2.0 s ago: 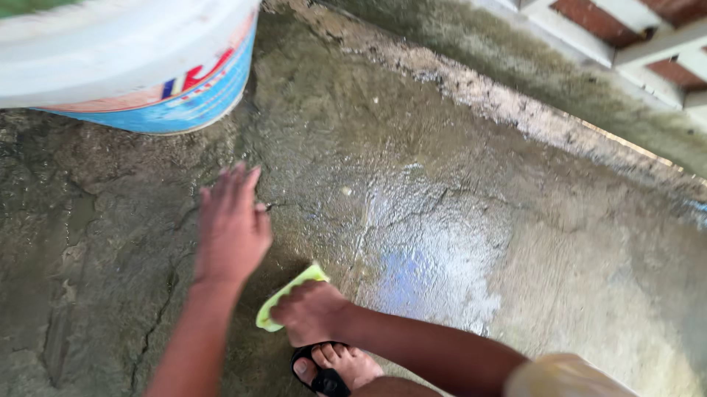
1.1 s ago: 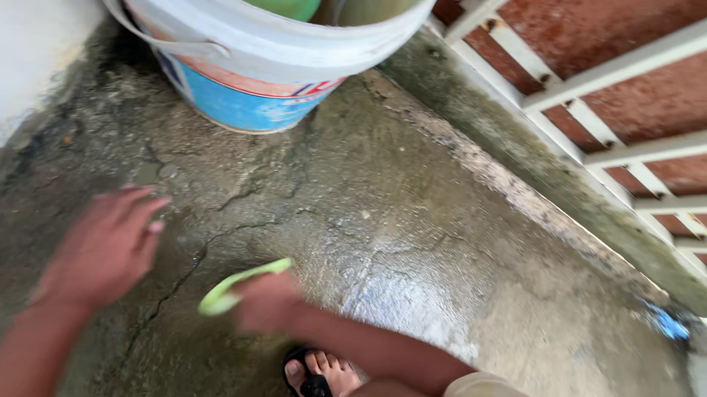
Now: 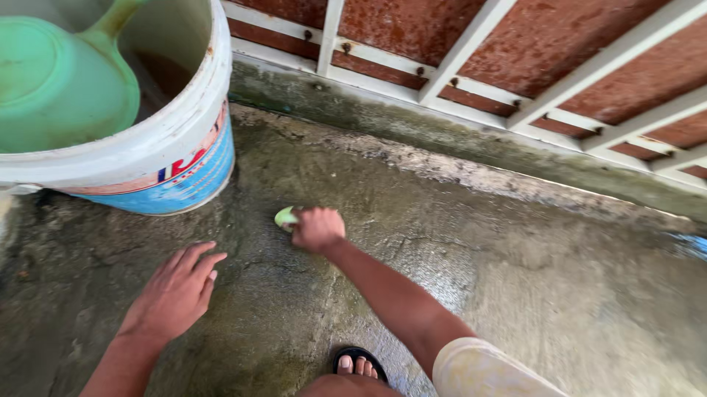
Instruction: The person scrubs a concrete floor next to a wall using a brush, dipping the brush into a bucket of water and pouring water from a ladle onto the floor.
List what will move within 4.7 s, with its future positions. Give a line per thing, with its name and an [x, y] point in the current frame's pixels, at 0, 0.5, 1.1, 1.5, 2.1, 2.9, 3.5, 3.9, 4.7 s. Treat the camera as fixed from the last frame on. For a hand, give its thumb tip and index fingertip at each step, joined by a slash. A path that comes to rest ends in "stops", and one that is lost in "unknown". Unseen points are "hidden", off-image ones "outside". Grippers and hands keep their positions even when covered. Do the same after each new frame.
lime green scrub brush: [288, 218] [315, 102] [355, 127] [442, 137] [432, 137] [445, 140] [324, 115] [449, 157] [493, 155]
left hand: [214, 277]/[222, 253] [283, 239]/[290, 221] [291, 216]/[281, 187] [293, 218]/[281, 191] [294, 219]/[281, 192] [291, 216]/[282, 191] [293, 217]/[283, 193] [284, 208]/[276, 188] [382, 212]/[375, 189]
right hand: [302, 229]/[295, 215] [313, 118]/[306, 105] [342, 127]/[342, 120] [424, 147]/[424, 137] [422, 140]/[423, 128] [427, 148]/[428, 143] [311, 127]/[310, 124] [433, 184]/[440, 157] [486, 173]/[479, 167]

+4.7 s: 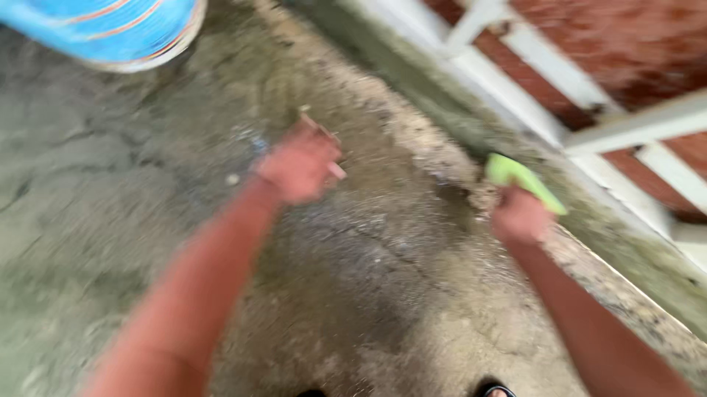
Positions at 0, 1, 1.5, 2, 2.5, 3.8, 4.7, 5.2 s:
lime green scrub brush: [525, 182] [445, 115] [417, 104] [508, 195] [551, 216] [638, 272] [521, 175] [702, 313]
left hand: [326, 180]/[334, 149] [420, 181]/[408, 152] [419, 191]/[404, 165] [414, 180]/[402, 152] [412, 182]/[402, 153] [416, 180]/[406, 153] [418, 180]/[409, 155] [419, 189]/[411, 162]
right hand: [501, 202]/[496, 190] [413, 154]/[423, 126] [394, 141]/[397, 127] [476, 220]/[487, 200] [506, 236]/[516, 205] [591, 280]/[598, 253] [510, 216]/[512, 203] [673, 332]/[666, 313]

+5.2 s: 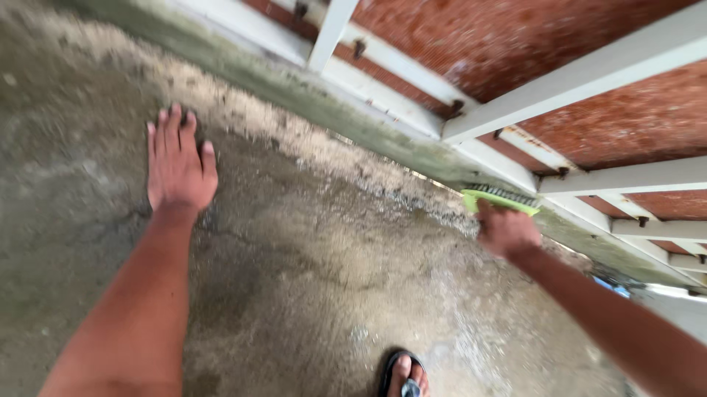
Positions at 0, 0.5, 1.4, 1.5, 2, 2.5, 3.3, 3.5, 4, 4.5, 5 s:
lime green scrub brush: [500, 200] [434, 195] [559, 240] [547, 237] [559, 239] [509, 234] [597, 270] [589, 272] [561, 281] [527, 241] [583, 260]
left hand: [206, 143]/[192, 114] [374, 227]/[373, 203] [412, 251]/[418, 236] [415, 251]/[420, 236] [476, 277]/[477, 260] stops
right hand: [484, 222]/[480, 208] [419, 225]/[424, 221] [536, 258]/[547, 231] [528, 258]/[528, 237] [548, 249]/[542, 239] [500, 272]/[502, 266] [616, 274]/[597, 271] [616, 291]/[598, 279] [583, 275]/[562, 278] [576, 262]/[540, 246] [590, 254]/[579, 250]

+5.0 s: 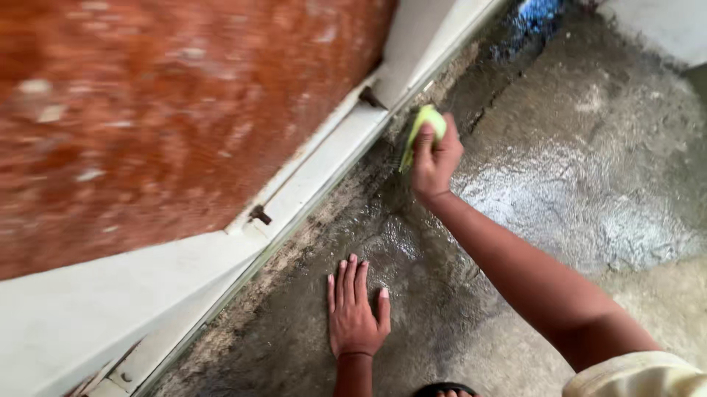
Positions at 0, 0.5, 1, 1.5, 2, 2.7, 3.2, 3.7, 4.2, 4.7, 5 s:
lime green scrub brush: [422, 133] [437, 103] [449, 83] [455, 79] [443, 92] [418, 122] [510, 35] [303, 286] [216, 383] outside outside
left hand: [382, 290]/[361, 261] [380, 290]/[361, 264] [381, 289]/[363, 261] [383, 289]/[363, 262] [381, 291]/[363, 266] [380, 288]/[364, 261] [383, 286]/[367, 261] [366, 306]/[351, 276] outside outside outside
right hand: [415, 127]/[409, 123] [467, 79]/[448, 79] [479, 59]/[447, 60] [497, 37]/[471, 47] [479, 61]/[454, 70] [452, 84]/[424, 103] outside/[521, 7] [320, 238]/[302, 248] outside/[206, 395] outside outside

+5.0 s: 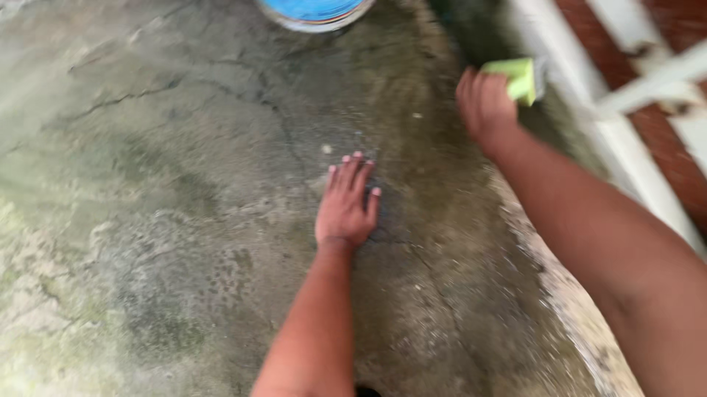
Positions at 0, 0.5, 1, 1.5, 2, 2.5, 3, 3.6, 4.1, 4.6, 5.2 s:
lime green scrub brush: [514, 82] [474, 9] [643, 281] [390, 292] [123, 222] hidden hidden outside outside outside outside
right hand: [466, 106]/[462, 75] [434, 31]/[434, 4] [577, 295]/[575, 280] [393, 317]/[401, 290] [142, 188]/[125, 194] unknown

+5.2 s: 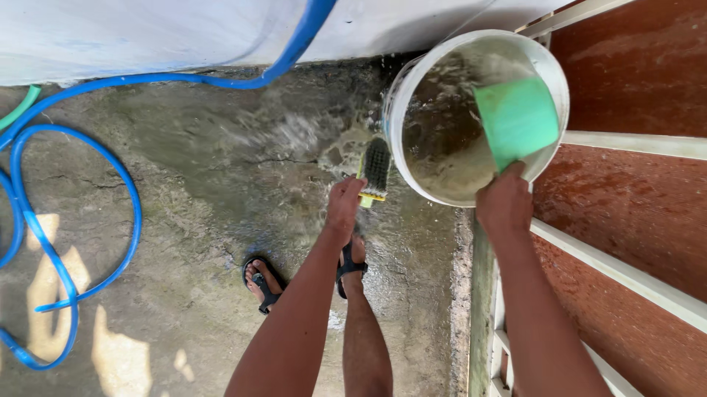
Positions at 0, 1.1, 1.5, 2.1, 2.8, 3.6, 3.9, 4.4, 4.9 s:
lime green scrub brush: [373, 171] [362, 165] [372, 165] [352, 186] [327, 207] [301, 230] [281, 186] [262, 198] [291, 217]
green plastic ladle: [517, 121] [491, 135] [433, 151] [486, 138] [327, 189] [407, 154] [281, 149] [382, 137] [401, 151]
left hand: [361, 177]/[363, 190] [359, 171]/[357, 175] [383, 172]/[361, 178] [365, 181]/[351, 195] [344, 170]/[335, 177] [309, 226]/[306, 236] [290, 184]/[288, 193] [254, 180]/[259, 191] [299, 214]/[297, 221]
right hand: [489, 180]/[502, 173] [466, 183]/[479, 176] [430, 205]/[437, 192] [474, 180]/[489, 174] [380, 234]/[388, 203] [420, 199]/[430, 203] [338, 206]/[342, 192] [419, 195]/[434, 173] [432, 193]/[436, 197]

